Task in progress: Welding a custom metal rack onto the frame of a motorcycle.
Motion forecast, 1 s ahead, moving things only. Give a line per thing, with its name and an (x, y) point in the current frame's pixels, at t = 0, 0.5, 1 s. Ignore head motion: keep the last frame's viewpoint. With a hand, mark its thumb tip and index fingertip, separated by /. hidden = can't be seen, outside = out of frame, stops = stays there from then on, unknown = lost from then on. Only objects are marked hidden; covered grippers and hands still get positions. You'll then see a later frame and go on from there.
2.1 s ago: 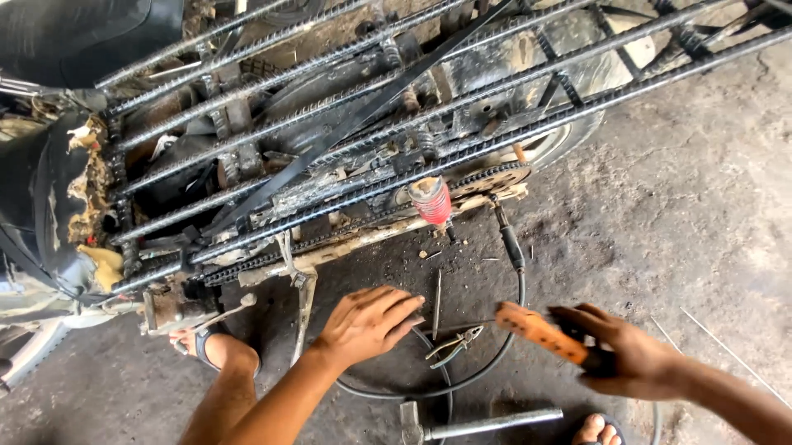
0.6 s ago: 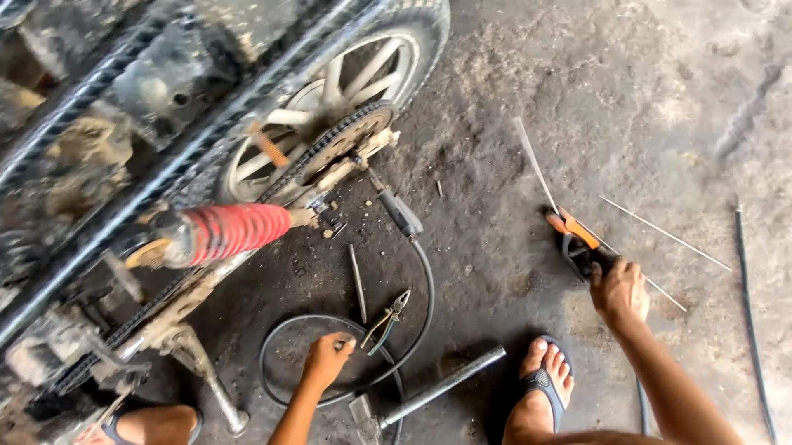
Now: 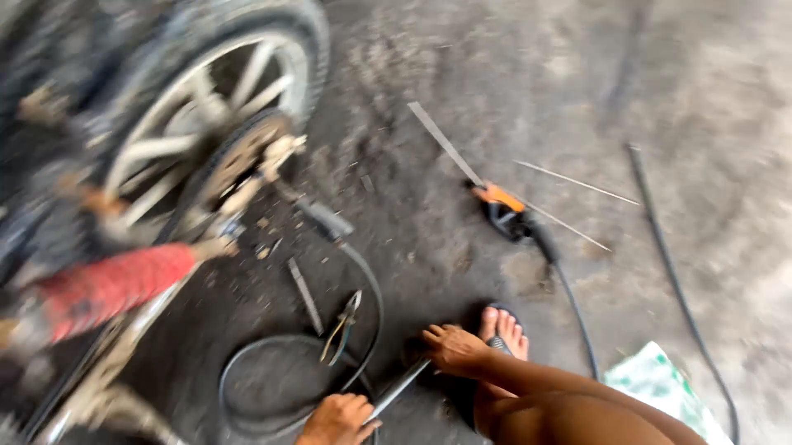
left hand: (373, 421)/(357, 416) (271, 400)/(263, 414) (341, 425)/(320, 432)
right hand: (431, 371)/(424, 354) (408, 399)/(402, 375) (419, 369)/(403, 356)

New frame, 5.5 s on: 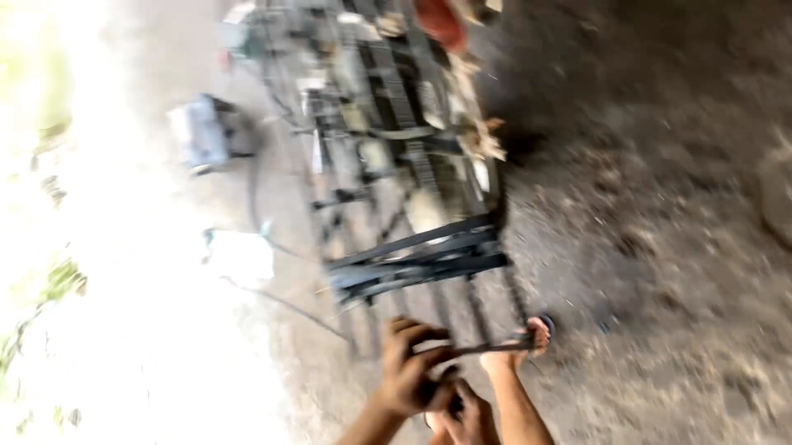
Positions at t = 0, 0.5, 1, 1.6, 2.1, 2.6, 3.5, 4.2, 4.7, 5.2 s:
dark metal bolt tool with nuts: (441, 388) outside outside outside outside outside outside outside outside outside
left hand: (456, 375)/(449, 353) outside outside outside outside outside outside outside outside outside
right hand: (436, 424)/(446, 400) outside outside outside outside outside outside outside outside outside

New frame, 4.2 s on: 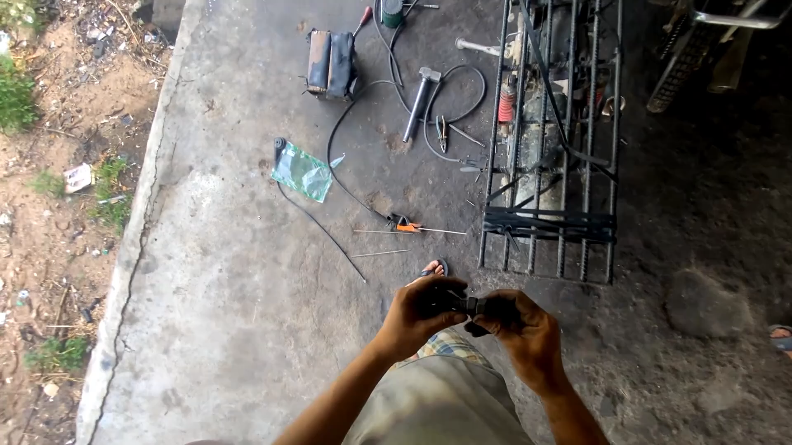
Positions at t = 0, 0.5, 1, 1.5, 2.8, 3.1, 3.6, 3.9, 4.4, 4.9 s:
dark metal bolt tool with nuts: (470, 305) (458, 250) (411, 237) (349, 247) (342, 238) (340, 232) (335, 226) (342, 229) (348, 236) (369, 245)
left hand: (461, 316)/(462, 289) (447, 255)/(451, 250) (395, 230)/(412, 228) (335, 243)/(361, 245) (323, 241)/(330, 220) (317, 234)/(321, 213) (320, 231)/(333, 210) (330, 234)/(342, 225) (330, 239)/(345, 225) (349, 246)/(361, 236)
right hand: (481, 319)/(483, 301) (464, 265)/(466, 241) (406, 252)/(416, 225) (338, 258)/(357, 235) (347, 255)/(357, 244) (347, 253)/(358, 240) (328, 236)/(346, 215) (323, 233)/(343, 215) (342, 249)/(356, 229) (362, 253)/(377, 234)

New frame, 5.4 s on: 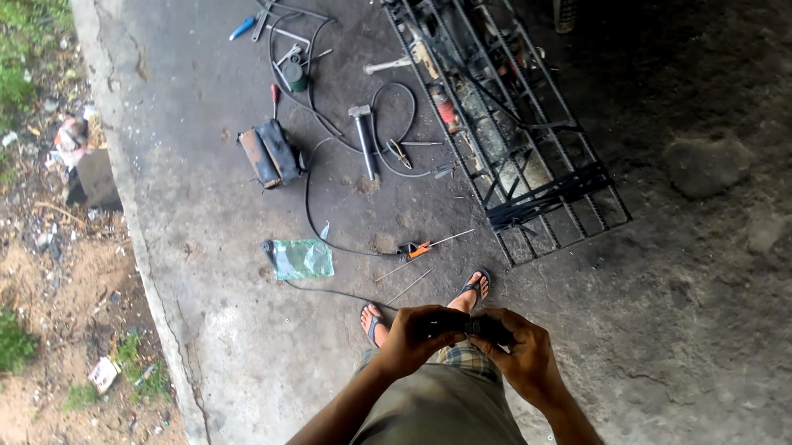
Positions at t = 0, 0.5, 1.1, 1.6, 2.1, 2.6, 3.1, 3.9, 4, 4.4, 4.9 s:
dark metal bolt tool with nuts: (473, 325) (534, 313) (597, 301) (612, 291) (667, 289) (751, 311) outside outside outside outside outside
left hand: (458, 336)/(463, 321) (525, 329)/(528, 310) (592, 310)/(597, 298) (602, 298)/(604, 282) (658, 295)/(660, 275) (745, 310)/(747, 297) outside outside outside outside outside
right hand: (474, 336)/(477, 314) (534, 327)/(536, 308) (595, 312)/(596, 292) (616, 302)/(615, 283) (665, 302)/(665, 284) (742, 320)/(745, 306) outside outside outside outside outside

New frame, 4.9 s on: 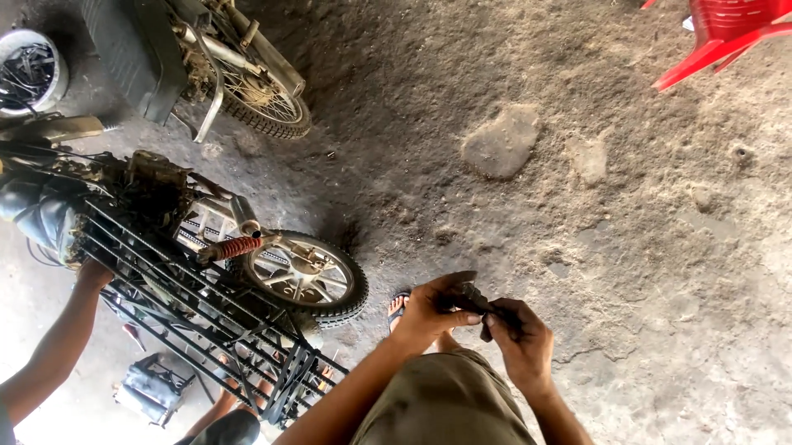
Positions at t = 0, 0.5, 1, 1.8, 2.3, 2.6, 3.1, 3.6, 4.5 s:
dark metal bolt tool with nuts: (486, 308) (487, 319) (481, 332) (470, 340) (467, 343) (466, 343) (467, 339) (464, 337) (480, 322)
left hand: (474, 314)/(473, 276) (467, 334)/(472, 300) (460, 345)/(462, 316) (446, 354)/(448, 325) (442, 357)/(444, 329) (442, 359)/(444, 331) (444, 358)/(447, 328) (441, 356)/(442, 328) (447, 356)/(442, 294)
right hand: (493, 317)/(494, 306) (495, 330)/(498, 315) (490, 343)/(493, 325) (479, 347)/(481, 332) (475, 350)/(477, 333) (475, 352)/(477, 334) (476, 346)/(477, 333) (473, 342)/(473, 330) (488, 331)/(486, 318)

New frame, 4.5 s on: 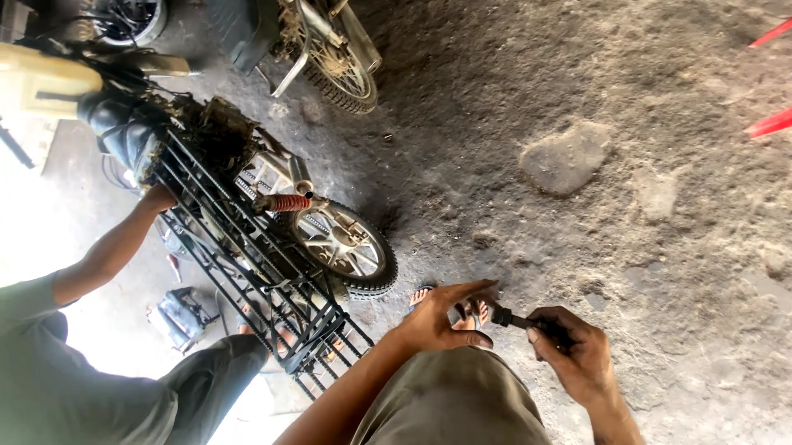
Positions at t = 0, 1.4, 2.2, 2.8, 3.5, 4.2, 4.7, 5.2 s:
dark metal bolt tool with nuts: (522, 323) (476, 267) (466, 248) (457, 233) (455, 220) (470, 227) (487, 214) (477, 171)
left hand: (487, 345)/(494, 283) (357, 230)/(338, 215) (357, 231)/(335, 222) (361, 228)/(338, 230) (356, 226)/(332, 217) (416, 202)/(414, 206) (423, 210)/(423, 210) (415, 180)/(415, 184)
right hand: (530, 334)/(530, 320) (482, 268)/(485, 275) (468, 247)/(471, 257) (457, 233)/(459, 241) (459, 220)/(460, 221) (473, 225)/(476, 231) (489, 214)/(492, 223) (483, 170)/(482, 172)

